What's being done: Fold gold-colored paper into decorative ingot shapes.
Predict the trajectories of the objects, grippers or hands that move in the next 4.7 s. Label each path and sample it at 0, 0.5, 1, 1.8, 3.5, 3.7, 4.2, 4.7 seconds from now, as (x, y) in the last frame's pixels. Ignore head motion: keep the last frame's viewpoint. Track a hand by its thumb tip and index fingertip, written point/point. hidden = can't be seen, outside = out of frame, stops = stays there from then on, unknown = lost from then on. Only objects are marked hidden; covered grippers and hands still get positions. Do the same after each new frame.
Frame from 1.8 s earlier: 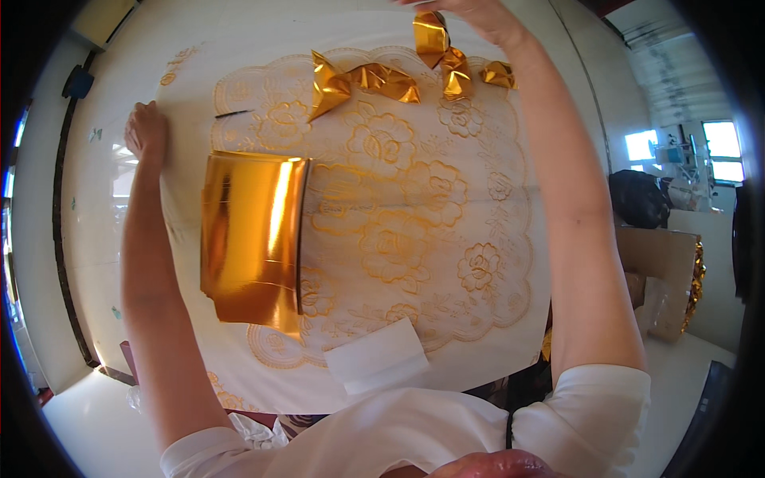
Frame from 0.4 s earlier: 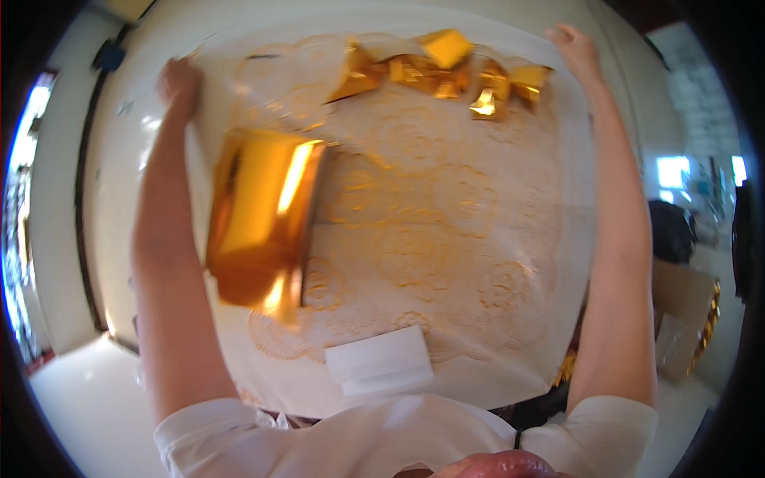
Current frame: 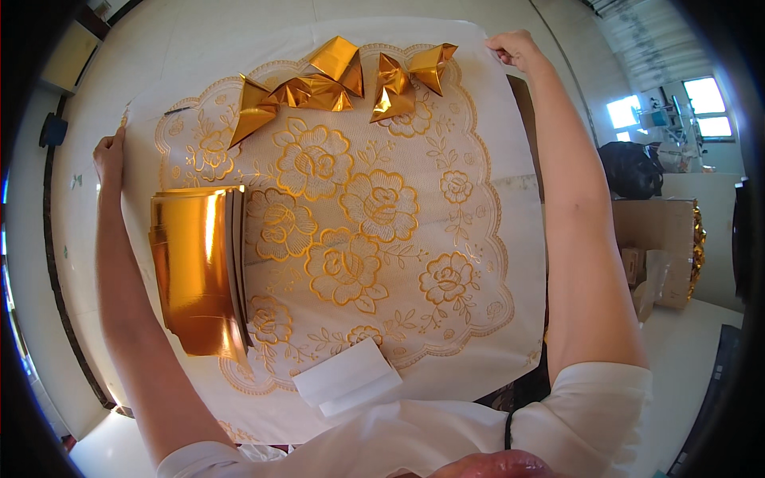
white tablecloth with gold flowers: (335, 215) (329, 216) (331, 229) (328, 221) (337, 277) (337, 277) (336, 271) (344, 266)
left hand: (122, 125)/(118, 141) (115, 133)/(111, 147) (112, 136)/(109, 148) (107, 134)/(104, 146) (88, 218)/(70, 198) (136, 332)/(132, 331) (177, 357)/(195, 374) (184, 361)/(177, 353)
right hand: (481, 41)/(486, 43) (456, 21)/(459, 28) (477, 23)/(481, 28) (490, 3)/(499, 6) (520, 183)/(524, 149) (542, 261)/(542, 254) (534, 268)/(526, 286) (533, 268)/(534, 270)

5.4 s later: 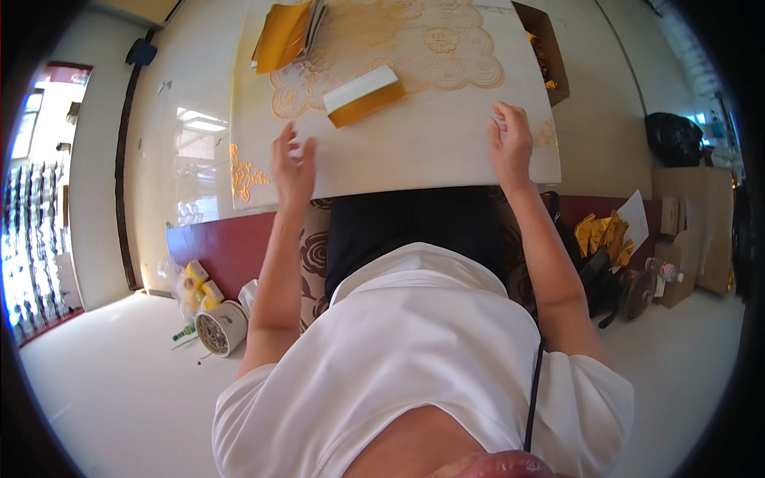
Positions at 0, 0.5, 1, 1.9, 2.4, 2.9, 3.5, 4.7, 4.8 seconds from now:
gold foil paper sheet with white back: (363, 97) (371, 96) (404, 108) (406, 128) (408, 142) (407, 133) (405, 134) (414, 145) (414, 145)
left hand: (309, 143)/(286, 126) (354, 122)/(349, 110) (387, 136)/(384, 124) (406, 164)/(400, 141) (393, 149)/(387, 129) (393, 164)/(396, 150) (379, 160)/(387, 149) (399, 178)/(397, 170) (395, 175)/(391, 168)
right hand: (487, 124)/(492, 105) (405, 113)/(393, 79) (438, 126)/(441, 117) (426, 146)/(438, 111) (431, 140)/(435, 116) (412, 169)/(411, 145) (413, 176)/(408, 146) (413, 176)/(414, 167) (412, 174)/(415, 168)

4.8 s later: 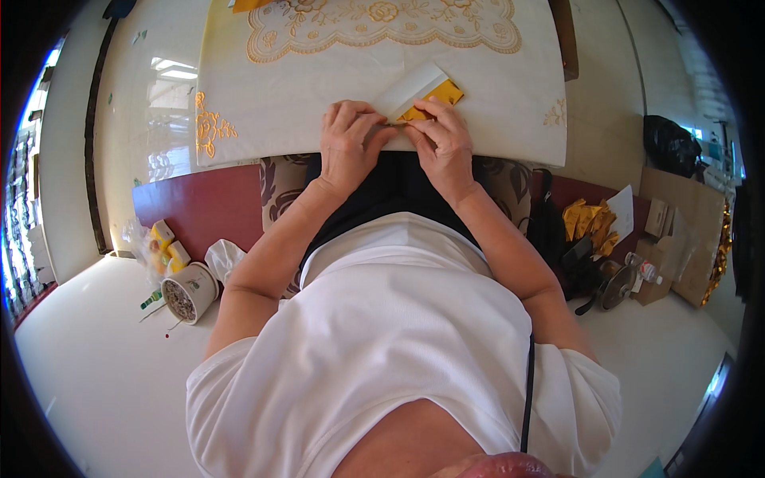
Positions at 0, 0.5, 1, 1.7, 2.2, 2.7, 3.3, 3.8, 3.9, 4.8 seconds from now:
gold foil paper sheet with white back: (415, 99) (415, 98) (415, 96) (414, 96) (415, 96) (419, 96) (399, 113) (381, 118) (380, 118) (378, 112)
left hand: (386, 130)/(382, 122) (383, 122)/(375, 121) (384, 121)/(373, 118) (400, 156)/(408, 118) (411, 157)/(407, 116) (419, 155)/(426, 122) (372, 122)/(379, 113) (372, 151)/(375, 123) (375, 156)/(378, 126) (375, 135)/(366, 134)
right hand: (405, 131)/(410, 125) (403, 120)/(418, 125) (402, 118)/(417, 122) (406, 117)/(421, 124) (417, 118)/(428, 123) (450, 86)/(455, 71) (419, 111)/(425, 86) (407, 154)/(405, 121) (404, 159)/(393, 133) (400, 137)/(410, 138)

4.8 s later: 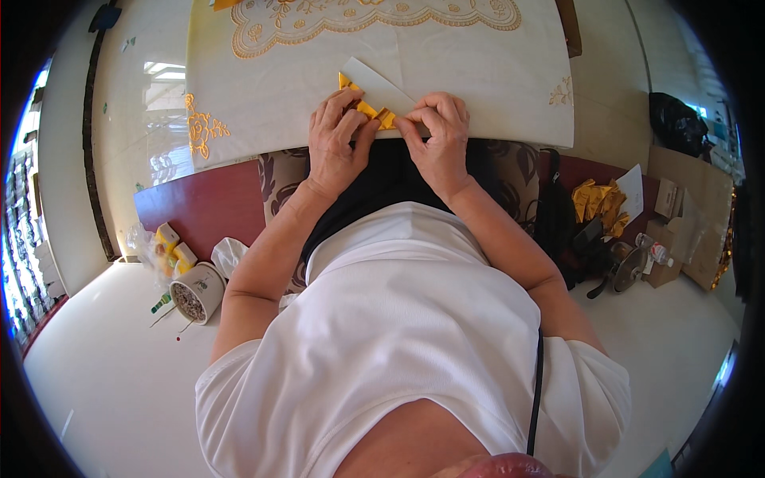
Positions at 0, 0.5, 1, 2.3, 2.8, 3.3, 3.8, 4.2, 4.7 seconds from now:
gold foil paper sheet with white back: (375, 98) (375, 98) (376, 97) (376, 101) (378, 106) (377, 102) (391, 105) (399, 108) (378, 99)
left hand: (373, 123)/(364, 122) (373, 124)/(363, 123) (365, 126)/(387, 109) (371, 126)/(380, 109) (372, 123)/(360, 106) (370, 123)/(360, 106) (370, 123)/(370, 106) (371, 119)/(391, 89) (354, 110)/(380, 77)
right hand: (399, 123)/(410, 124) (400, 126)/(411, 125) (417, 123)/(416, 107) (369, 75)/(360, 73) (368, 77)/(360, 72) (377, 76)/(364, 71) (438, 85)/(418, 68) (432, 142)/(412, 128) (387, 137)/(377, 130)

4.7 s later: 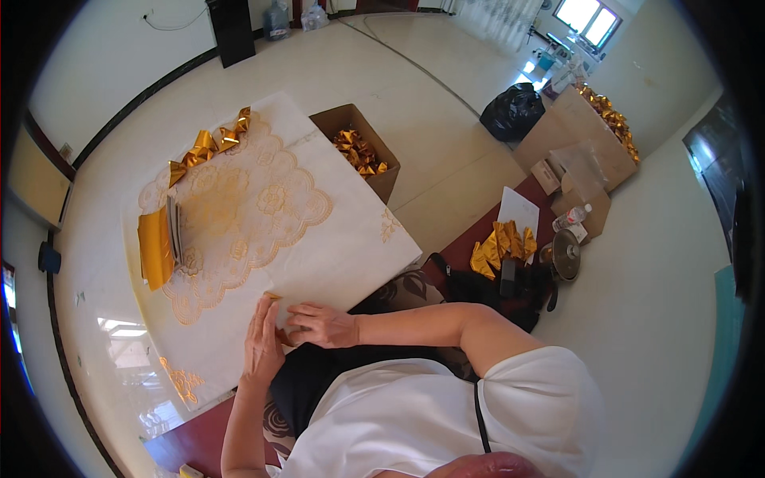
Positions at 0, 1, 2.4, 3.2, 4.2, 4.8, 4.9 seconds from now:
gold foil paper sheet with white back: (283, 318) (269, 308) (267, 308) (266, 311) (290, 321) (300, 325) (301, 325)
left hand: (274, 333)/(274, 303) (273, 333)/(267, 322) (279, 337)/(268, 326) (265, 330)/(261, 319) (267, 321)/(265, 307) (279, 332)/(277, 326) (280, 332)/(278, 325)
right hand: (304, 339)/(295, 338) (289, 327)/(286, 324) (284, 328)/(272, 317) (288, 350)/(277, 341) (323, 326)/(312, 326) (328, 329)/(312, 314) (326, 328)/(311, 313)

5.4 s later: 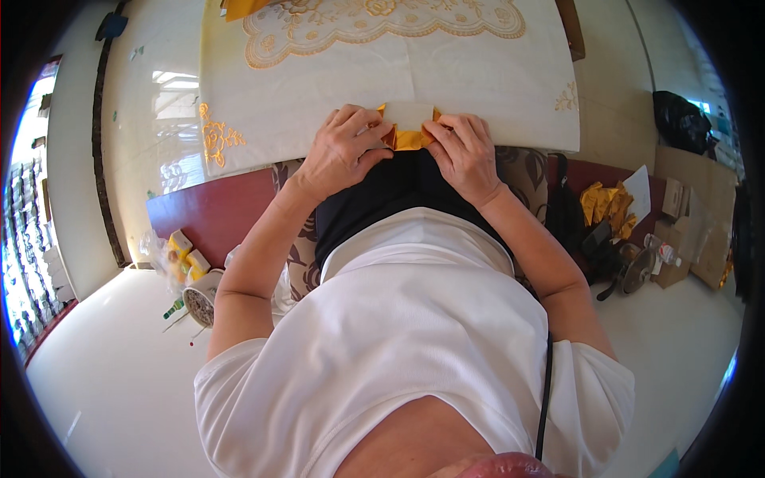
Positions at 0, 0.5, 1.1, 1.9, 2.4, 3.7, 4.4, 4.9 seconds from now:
gold foil paper sheet with white back: (409, 127) (409, 115) (409, 110) (410, 112) (407, 112) (406, 144) (379, 151) (366, 136)
left hand: (387, 148)/(388, 129) (383, 120)/(382, 117) (381, 111)/(378, 109) (380, 115)/(375, 101) (374, 116)/(401, 97) (384, 148)/(380, 141) (343, 78)/(365, 105) (284, 48)/(330, 70)
right hand: (431, 141)/(430, 126) (435, 122)/(439, 119) (438, 118)/(441, 113) (440, 121)/(442, 105) (435, 122)/(415, 96) (431, 152)/(428, 146) (371, 178)/(370, 186) (392, 168)/(379, 176)

